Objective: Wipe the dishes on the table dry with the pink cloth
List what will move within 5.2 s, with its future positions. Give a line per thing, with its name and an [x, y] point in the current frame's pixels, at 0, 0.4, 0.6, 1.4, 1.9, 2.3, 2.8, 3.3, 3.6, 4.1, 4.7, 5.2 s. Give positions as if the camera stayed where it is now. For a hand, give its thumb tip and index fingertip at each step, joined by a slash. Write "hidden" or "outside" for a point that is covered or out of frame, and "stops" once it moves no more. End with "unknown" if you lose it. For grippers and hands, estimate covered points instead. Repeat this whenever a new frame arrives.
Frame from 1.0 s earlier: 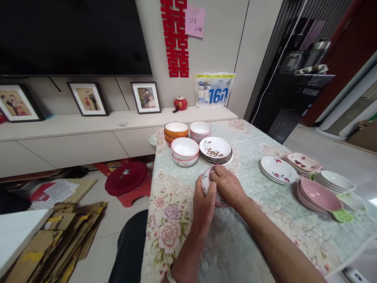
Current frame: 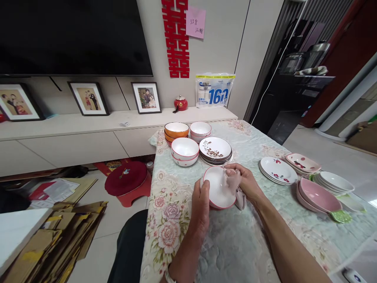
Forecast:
white bowl with red rim and base: [219, 187] [226, 196] [223, 194] [217, 194] [212, 190] [217, 191] [212, 188] [216, 190] [214, 187] [216, 189] [208, 185] [214, 184]
pink cloth: [236, 186] [233, 189] [233, 194] [225, 180] [225, 198] [223, 178] [226, 199] [229, 183] [224, 198] [228, 192] [221, 202] [234, 176]
left hand: [207, 181]/[211, 180] [218, 187]/[217, 177] [216, 187]/[211, 176] [217, 187]/[208, 174] [203, 183]/[197, 175] [220, 191]/[208, 173] [204, 182]/[197, 175] [219, 190]/[208, 173] [204, 183]/[197, 173] [218, 188]/[209, 174] [198, 180]/[195, 174] [201, 180]/[203, 177]
right hand: [227, 171]/[227, 169] [224, 178]/[220, 171] [223, 176]/[221, 173] [225, 180]/[217, 172] [215, 180]/[214, 181] [228, 181]/[218, 171] [215, 180]/[213, 180] [226, 180]/[219, 169] [216, 178]/[213, 179] [224, 179]/[219, 168] [216, 185]/[210, 182] [230, 167]/[221, 165]

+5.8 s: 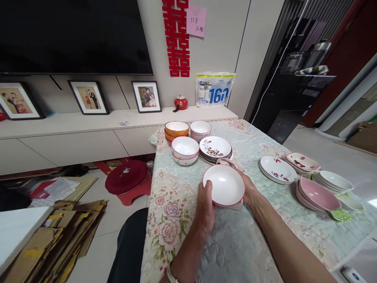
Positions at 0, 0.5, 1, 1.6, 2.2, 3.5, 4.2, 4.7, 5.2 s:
white bowl with red rim and base: [224, 186] [228, 186] [229, 186] [221, 186] [224, 185] [234, 187] [224, 191] [227, 192] [223, 191]
pink cloth: [234, 168] [234, 164] [236, 164] [228, 168] [226, 170] [229, 165] [221, 180] [225, 171] [223, 170]
left hand: [209, 182]/[213, 180] [219, 185]/[209, 172] [237, 211]/[232, 207] [230, 195]/[229, 199] [231, 196]/[231, 200] [234, 197]/[231, 190] [229, 191]/[227, 183] [228, 191]/[227, 184] [223, 187]/[222, 182]
right hand: [231, 163]/[217, 169] [231, 168]/[222, 171] [236, 166]/[228, 167] [233, 173]/[223, 160] [236, 166]/[232, 155] [235, 163]/[233, 167] [231, 181]/[219, 174] [238, 169]/[228, 166] [233, 172]/[225, 169]

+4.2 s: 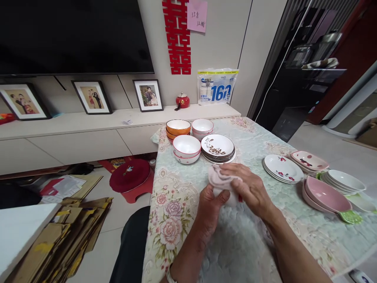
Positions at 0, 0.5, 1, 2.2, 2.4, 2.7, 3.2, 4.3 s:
white bowl with red rim and base: [226, 190] [229, 191] [225, 190] [236, 196] [241, 197] [238, 190] [230, 194] [225, 184]
pink cloth: [223, 179] [227, 170] [225, 168] [229, 182] [234, 178] [234, 167] [226, 183] [216, 168]
left hand: [231, 190]/[230, 182] [231, 190]/[229, 184] [225, 186]/[224, 181] [244, 201]/[244, 195] [247, 206]/[244, 205] [241, 208]/[236, 197] [244, 204]/[244, 197] [233, 192]/[228, 186]
right hand: [234, 180]/[220, 173] [240, 167]/[230, 165] [235, 171]/[228, 167] [237, 180]/[225, 174] [242, 171]/[235, 175] [243, 163]/[236, 166] [230, 190]/[222, 174] [221, 160]/[213, 162]

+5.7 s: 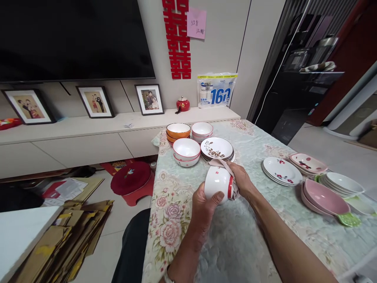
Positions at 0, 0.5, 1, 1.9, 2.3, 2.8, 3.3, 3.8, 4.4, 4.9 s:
white bowl with red rim and base: [219, 185] [226, 189] [226, 187] [233, 190] [227, 187] [226, 190] [222, 189] [220, 188] [232, 188] [222, 189]
pink cloth: [226, 168] [225, 168] [227, 168] [230, 169] [224, 167] [224, 173] [219, 184] [216, 183] [233, 171] [219, 177]
left hand: [224, 191]/[218, 182] [232, 199]/[226, 191] [229, 194]/[224, 190] [233, 206]/[225, 197] [231, 201]/[224, 196] [233, 200]/[228, 190] [232, 198]/[230, 189] [231, 198]/[227, 186] [232, 206]/[226, 196] [230, 198]/[226, 191]

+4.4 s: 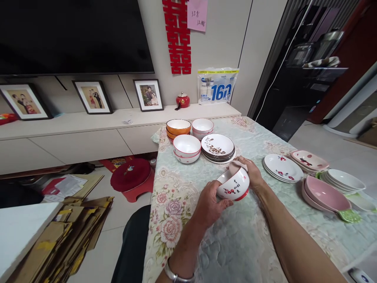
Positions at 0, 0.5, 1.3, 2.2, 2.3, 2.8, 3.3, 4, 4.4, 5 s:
white bowl with red rim and base: [233, 185] [224, 186] [217, 185] [225, 185] [230, 185] [231, 188] [233, 185] [230, 188] [224, 190] [232, 186]
pink cloth: [234, 167] [221, 173] [213, 178] [226, 166] [228, 164] [229, 171] [233, 166] [228, 171] [221, 181] [231, 170]
left hand: [233, 202]/[227, 192] [232, 195]/[227, 187] [227, 188]/[221, 177] [233, 195]/[226, 189] [236, 200]/[227, 197] [237, 202]/[231, 194] [234, 203]/[226, 193] [238, 202]/[234, 194] [236, 200]/[234, 191] [238, 203]/[232, 194]
right hand: [238, 156]/[233, 164] [225, 171]/[217, 162] [221, 175]/[211, 164] [229, 163]/[219, 160] [232, 159]/[223, 161] [232, 166]/[224, 166] [237, 158]/[233, 165] [228, 167]/[220, 166] [224, 175]/[216, 167] [236, 161]/[228, 164]

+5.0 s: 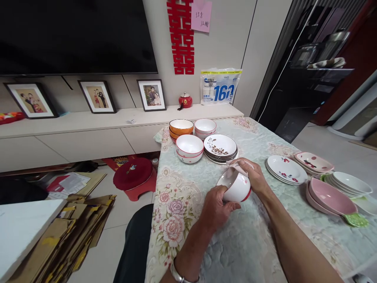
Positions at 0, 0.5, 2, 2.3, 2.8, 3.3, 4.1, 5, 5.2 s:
white bowl with red rim and base: [234, 186] [230, 188] [228, 187] [232, 185] [229, 188] [224, 191] [228, 191] stops
pink cloth: [234, 171] [229, 177] [225, 179] [231, 166] [234, 169] [230, 176] [233, 174] stops
left hand: [241, 204]/[234, 195] [240, 199]/[237, 194] [237, 196]/[232, 185] [238, 199]/[234, 193] [229, 193]/[221, 191] [219, 189]/[219, 192] [223, 194]/[224, 193] [224, 196]/[223, 194] [227, 196]/[227, 190]
right hand: [239, 161]/[231, 165] [230, 172]/[221, 169] [229, 174]/[220, 165] [235, 162]/[226, 162] [236, 162]/[238, 172] [231, 170]/[230, 176] [234, 165]/[236, 176] [231, 168]/[233, 177] [234, 165]/[235, 175]

